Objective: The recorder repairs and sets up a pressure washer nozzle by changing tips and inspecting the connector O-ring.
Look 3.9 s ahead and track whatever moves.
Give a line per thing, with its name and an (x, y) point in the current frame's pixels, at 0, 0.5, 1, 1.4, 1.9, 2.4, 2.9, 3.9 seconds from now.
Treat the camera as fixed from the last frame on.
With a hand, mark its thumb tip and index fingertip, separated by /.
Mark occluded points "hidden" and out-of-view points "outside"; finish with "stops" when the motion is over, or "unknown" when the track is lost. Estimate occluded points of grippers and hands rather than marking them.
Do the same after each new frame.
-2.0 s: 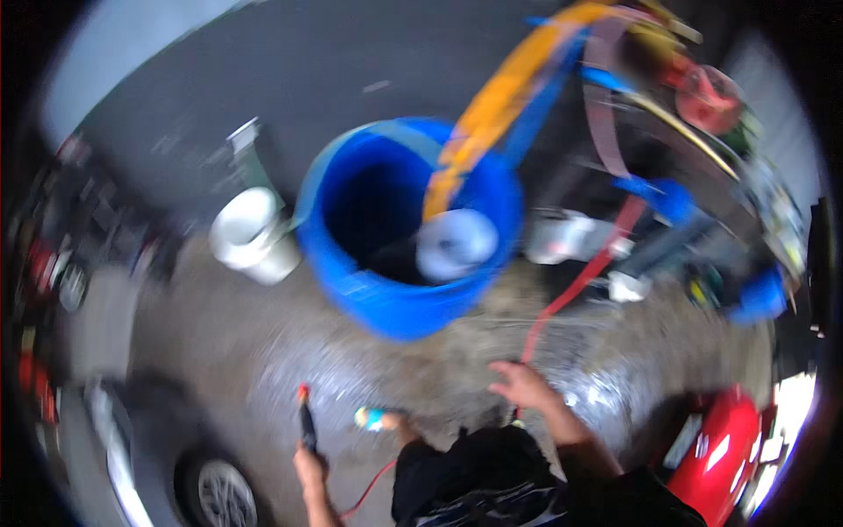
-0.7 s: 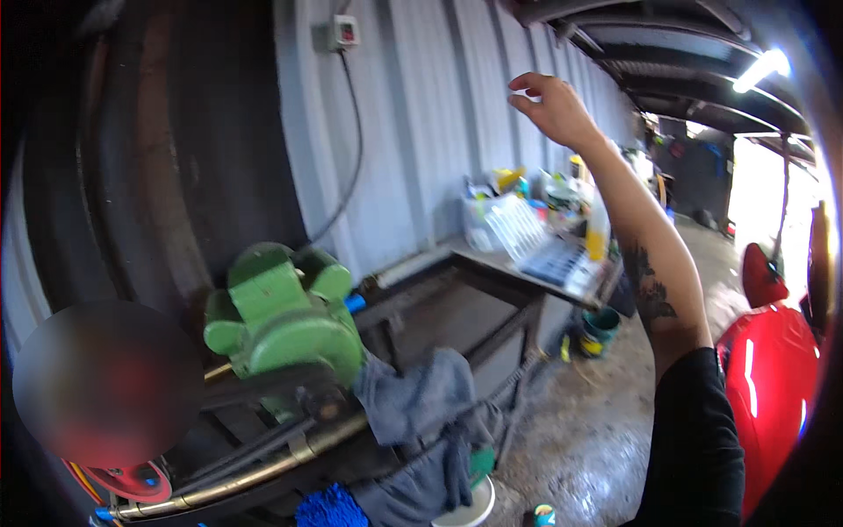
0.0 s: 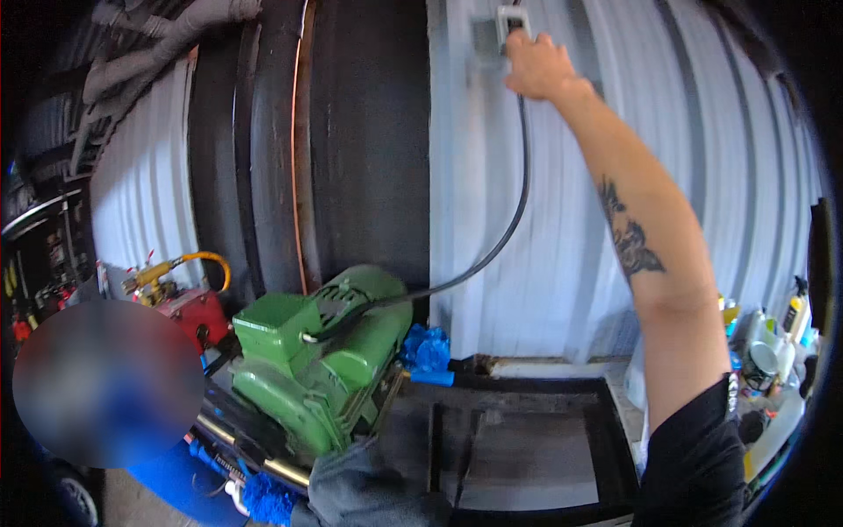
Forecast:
right hand: (511, 75)/(517, 51) (370, 481)/(344, 370) outside outside outside unknown

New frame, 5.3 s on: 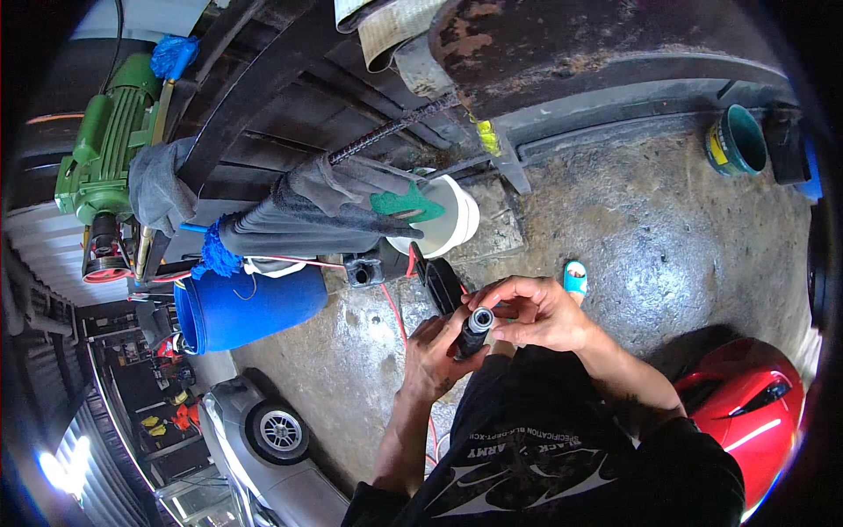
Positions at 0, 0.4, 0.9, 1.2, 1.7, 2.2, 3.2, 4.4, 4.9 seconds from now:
black pressure washer gun with hose: (458, 319) (464, 300) (471, 309) (473, 290) (467, 316) (468, 331) (488, 285) (489, 280) (510, 290)
red nozzle tip: hidden hidden hidden hidden (464, 343) (466, 356) (504, 336) (498, 295) (517, 300)
left hand: (483, 347)/(469, 299) (486, 338)/(470, 288) (495, 323)/(487, 294) (500, 320)/(478, 269) (498, 342)/(481, 292) (497, 354)/(477, 305) (500, 300)/(480, 264) (516, 294)/(505, 277) (531, 292)/(516, 282)
right hand: (494, 333)/(481, 307) (499, 319)/(490, 291) (501, 314)/(502, 292) (509, 292)/(495, 269) (500, 331)/(502, 304) (506, 367)/(495, 313) (505, 353)/(509, 266) (592, 282)/(597, 273) (568, 170)/(574, 167)

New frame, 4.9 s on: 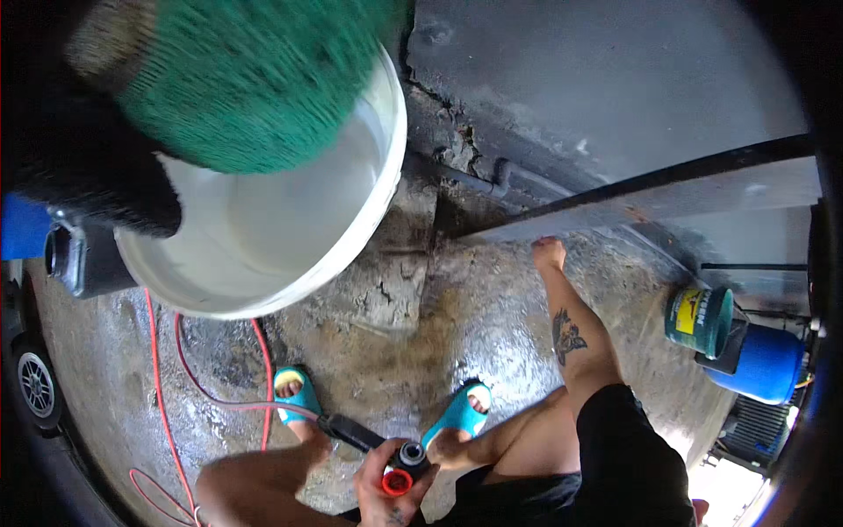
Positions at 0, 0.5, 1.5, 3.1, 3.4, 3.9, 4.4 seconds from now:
black pressure washer gun with hose: (382, 448) (417, 406) (436, 401) (440, 403) (437, 406) (432, 403) (430, 401)
red nozzle tip: (396, 481) (441, 437) (469, 435) (468, 437) (458, 438) stops
bent rusty wire: hidden hidden (540, 390) (527, 436) (550, 424) (578, 400) (536, 395)
left hand: (432, 470)/(406, 438) (475, 425)/(446, 401) (494, 420)/(477, 403) (495, 432)/(479, 405) (496, 429)/(480, 405) (494, 429)/(474, 404) (487, 429)/(473, 401)
right hand: (541, 243)/(546, 243) (562, 237)/(561, 229) (523, 381)/(518, 369) (517, 423)/(520, 421) (550, 400)/(555, 410) (583, 389)/(591, 382) (535, 369)/(537, 363)

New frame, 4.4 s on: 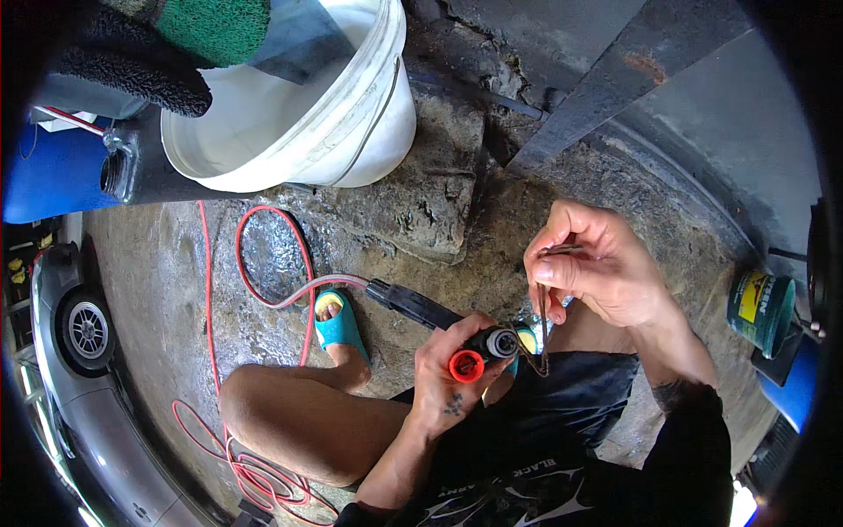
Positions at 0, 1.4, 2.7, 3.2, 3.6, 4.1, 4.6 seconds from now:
black pressure washer gun with hose: (441, 318) (436, 329) (435, 329) (436, 320) (435, 321) (431, 317) (423, 330)
red nozzle tip: (466, 366) (451, 373) (451, 372) (462, 354) (455, 344) (447, 344) (441, 357)
bent rusty wire: (543, 300) (550, 306) (560, 327) (564, 306) (599, 243) (569, 278) hidden
left hand: (503, 362)/(488, 323) (501, 369)/(480, 333) (501, 366)/(481, 331) (502, 353)/(486, 324) (496, 352)/(477, 321) (494, 350)/(474, 318) (487, 354)/(471, 331)
right hand: (540, 264)/(545, 259) (571, 274)/(576, 264) (584, 313)/(589, 301) (591, 298)/(603, 282) (633, 225)/(640, 220) (600, 264)/(605, 252) (586, 204)/(590, 200)

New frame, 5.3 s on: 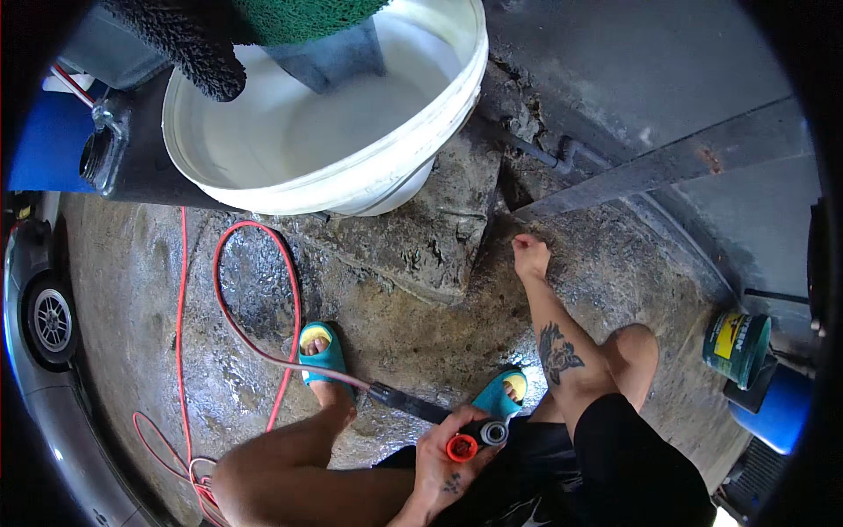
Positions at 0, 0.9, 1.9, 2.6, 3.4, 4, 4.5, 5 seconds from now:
black pressure washer gun with hose: (445, 418) (424, 414) hidden hidden hidden hidden hidden hidden
left hand: (501, 442)/(484, 415) (488, 452)/(465, 414) unknown
right hand: (511, 239)/(516, 236) (518, 220)/(528, 222) unknown

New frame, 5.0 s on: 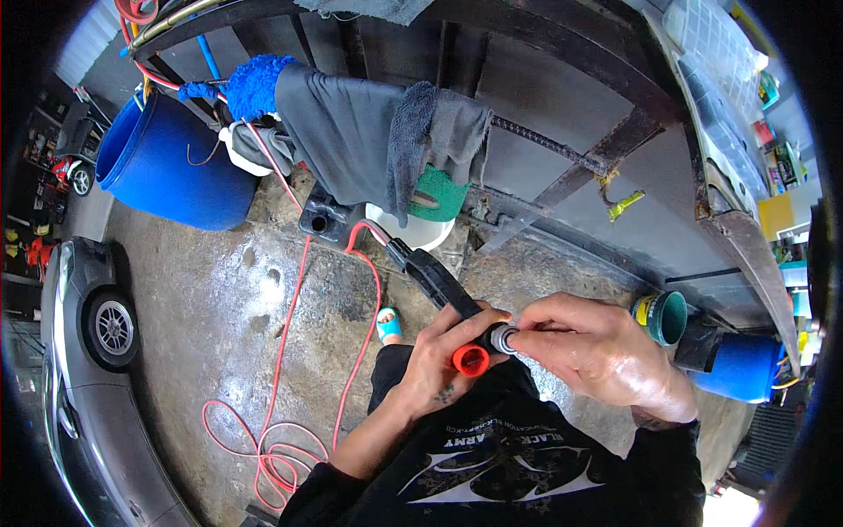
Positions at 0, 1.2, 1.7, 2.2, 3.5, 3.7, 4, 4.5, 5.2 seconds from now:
black pressure washer gun with hose: (454, 296) (445, 295) (451, 284) (447, 289) (445, 303) (443, 304) (449, 303) (455, 313) (442, 322)
red nozzle tip: (470, 360) (463, 356) (472, 349) (634, 280) (541, 348) (553, 347) (528, 359) (544, 365) (519, 375)
left hand: (495, 360)/(503, 314) (490, 359)/(493, 314) (497, 360)/(492, 295) (482, 325)/(479, 283) (487, 367)/(490, 331) (486, 367)/(489, 336) (490, 367)/(493, 335) (501, 385)/(500, 354) (492, 383)/(490, 351)
right hand: (534, 362)/(521, 341) (515, 356)/(511, 329) (474, 379)/(478, 331) (649, 308)/(630, 253) (515, 371)/(525, 324) (527, 374)/(527, 326) (521, 387)/(508, 343) (561, 386)/(543, 350) (544, 397)/(546, 367)

